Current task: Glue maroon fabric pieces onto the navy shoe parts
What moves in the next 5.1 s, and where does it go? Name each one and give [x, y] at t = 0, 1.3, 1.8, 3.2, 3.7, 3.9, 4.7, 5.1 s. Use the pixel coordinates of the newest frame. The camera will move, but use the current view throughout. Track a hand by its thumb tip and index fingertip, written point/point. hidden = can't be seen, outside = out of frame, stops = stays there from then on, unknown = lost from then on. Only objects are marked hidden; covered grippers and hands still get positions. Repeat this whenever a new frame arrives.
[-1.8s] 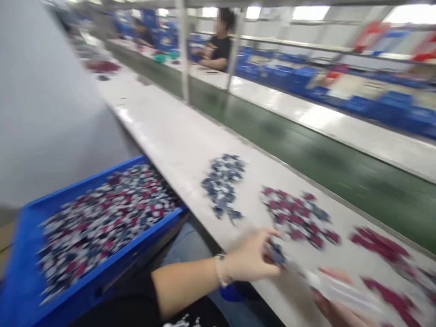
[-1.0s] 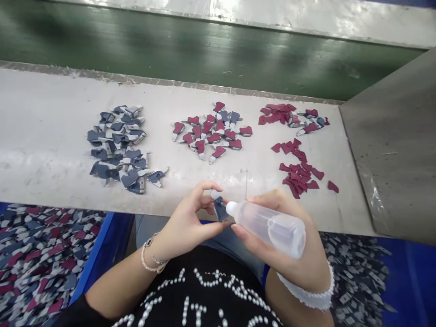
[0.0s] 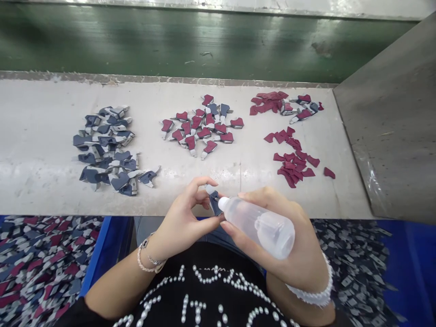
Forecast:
clear plastic glue bottle: [259, 225] [259, 237] [259, 239] [282, 213] [234, 164] [230, 166] stops
navy and gray shoe part: [214, 200] [213, 199] [213, 200] [206, 195] [197, 194] [196, 192] [187, 188] [197, 188]
left hand: [223, 217]/[217, 187] [215, 216]/[214, 184] [216, 213]/[214, 184] [217, 207]/[203, 188] [206, 198]/[196, 188] [205, 195]/[197, 189] [195, 197]/[188, 182] [204, 191]/[198, 183]
right hand: [226, 224]/[234, 212] [225, 236]/[236, 230] [227, 238]/[240, 231] [244, 216]/[255, 190] [223, 173]/[224, 158] [245, 158]/[246, 142] [258, 145]/[265, 147] [258, 158]/[263, 156]

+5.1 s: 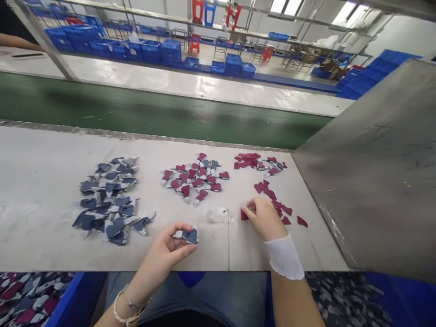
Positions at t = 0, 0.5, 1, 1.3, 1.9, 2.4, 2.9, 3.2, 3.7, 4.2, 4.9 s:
navy and gray shoe part: [189, 236] [196, 239] [198, 243] [200, 243] [202, 241] [200, 246] [200, 252] [200, 251] [200, 254] [202, 264] [202, 264]
maroon fabric piece: [245, 214] [250, 227] [237, 238] [226, 247] [206, 243] [203, 247] [203, 255] [202, 255] [202, 257] [204, 268] [204, 269]
left hand: [196, 239]/[190, 230] [202, 245]/[196, 236] [206, 252]/[200, 241] [207, 251]/[199, 242] [204, 248]/[201, 240] [207, 254]/[203, 246] [207, 265]/[201, 253] [205, 261]/[202, 250] [209, 265]/[204, 254] [209, 279]/[204, 262] [208, 279]/[203, 265]
right hand: [244, 206]/[248, 204] [240, 223]/[245, 220] [241, 231]/[243, 234] [217, 250]/[220, 244] [207, 247]/[213, 245] [204, 247]/[216, 248] [207, 246]/[204, 251] [206, 243]/[207, 254] [208, 243]/[209, 261] [211, 256]/[206, 264] [212, 258]/[209, 269]

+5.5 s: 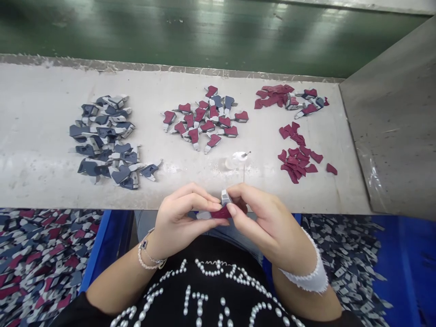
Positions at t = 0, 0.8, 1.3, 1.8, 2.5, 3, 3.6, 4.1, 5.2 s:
clear plastic glue bottle: [236, 161] [236, 161] [236, 161] [236, 161] [244, 174] [279, 209] [264, 217] [265, 220] [264, 229]
navy and gray shoe part: [218, 210] [215, 212] [210, 211] [182, 120] hidden hidden hidden hidden hidden
maroon fabric piece: [220, 213] hidden hidden [182, 120] hidden hidden hidden hidden hidden
navy and gray shoe part: [150, 171] [150, 171] [150, 171] [162, 173] [183, 178] [205, 193] [212, 201] [214, 201] [214, 198]
left hand: [224, 222]/[220, 210] [222, 215]/[213, 215] [223, 226]/[203, 221] [191, 121]/[179, 113] [189, 169]/[179, 155] [219, 210]/[205, 178] [224, 215]/[214, 188] [224, 213]/[217, 186] [220, 212]/[215, 183]
right hand: [230, 203]/[226, 212] [231, 216]/[213, 205] [216, 218]/[207, 221] [247, 172]/[247, 162] [248, 175]/[246, 155] [261, 224]/[252, 194] [231, 217]/[247, 206] [231, 218]/[246, 209] [227, 230]/[246, 223]

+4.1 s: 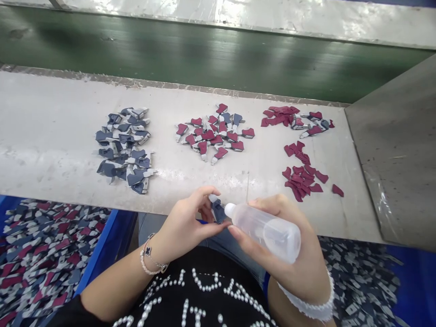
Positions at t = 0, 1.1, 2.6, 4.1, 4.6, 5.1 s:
clear plastic glue bottle: [264, 231] [264, 240] [267, 244] [292, 242] [247, 194] [231, 176]
navy and gray shoe part: [218, 210] [218, 208] [218, 207] [216, 205] [199, 205] [196, 209]
left hand: [226, 223]/[221, 196] [222, 222]/[219, 193] [221, 220]/[221, 193] [229, 220]/[217, 196] [222, 229]/[210, 203] [220, 233]/[204, 202]
right hand: [233, 227]/[247, 219] [228, 237]/[247, 232] [231, 242]/[249, 235] [255, 243]/[268, 226] unknown

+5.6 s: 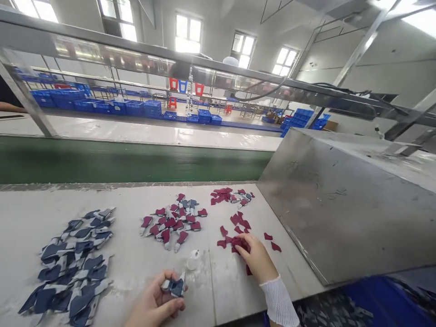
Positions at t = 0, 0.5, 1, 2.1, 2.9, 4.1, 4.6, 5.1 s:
navy and gray shoe part: [175, 286] [179, 298] [180, 294] [181, 306] [180, 321] [180, 320] outside [180, 320]
maroon fabric piece: [238, 243] [228, 259] [193, 299] [185, 309] [183, 325] [181, 326] [175, 323] [183, 313]
left hand: [183, 293]/[176, 282] [191, 301]/[179, 292] [185, 296]/[178, 294] [188, 323]/[181, 308] outside/[183, 322] outside/[177, 318] outside outside
right hand: [234, 239]/[235, 238] [225, 257]/[225, 261] [193, 288]/[196, 296] [189, 291]/[187, 293] [190, 306]/[184, 317] [189, 325]/[180, 315] outside/[173, 324] [187, 326]/[173, 320]

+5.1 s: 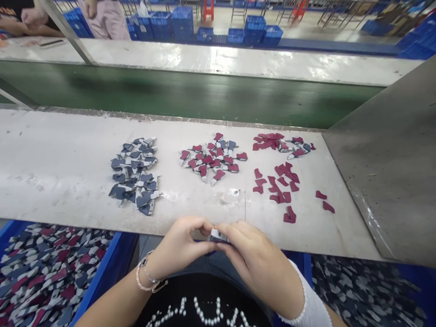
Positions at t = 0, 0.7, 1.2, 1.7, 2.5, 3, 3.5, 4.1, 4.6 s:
clear plastic glue bottle: [230, 195] [229, 197] [251, 214] [294, 249] [265, 250] [263, 255] [263, 264] stops
navy and gray shoe part: [144, 200] [145, 196] [170, 196] [219, 223] [221, 227] stops
left hand: [219, 242]/[214, 240] [152, 199]/[155, 190] [166, 191]/[168, 185] [230, 239]/[218, 210] [231, 245]/[223, 215] [229, 248]/[224, 215] [227, 250]/[221, 215] [224, 246]/[220, 211] [223, 245]/[222, 211]
right hand: [225, 243]/[212, 234] [226, 200]/[224, 190] [260, 213]/[246, 203] [265, 267]/[260, 227] [235, 252]/[246, 240] [231, 251]/[244, 249] [228, 264]/[238, 251] [230, 267]/[253, 265] [233, 269]/[249, 263]

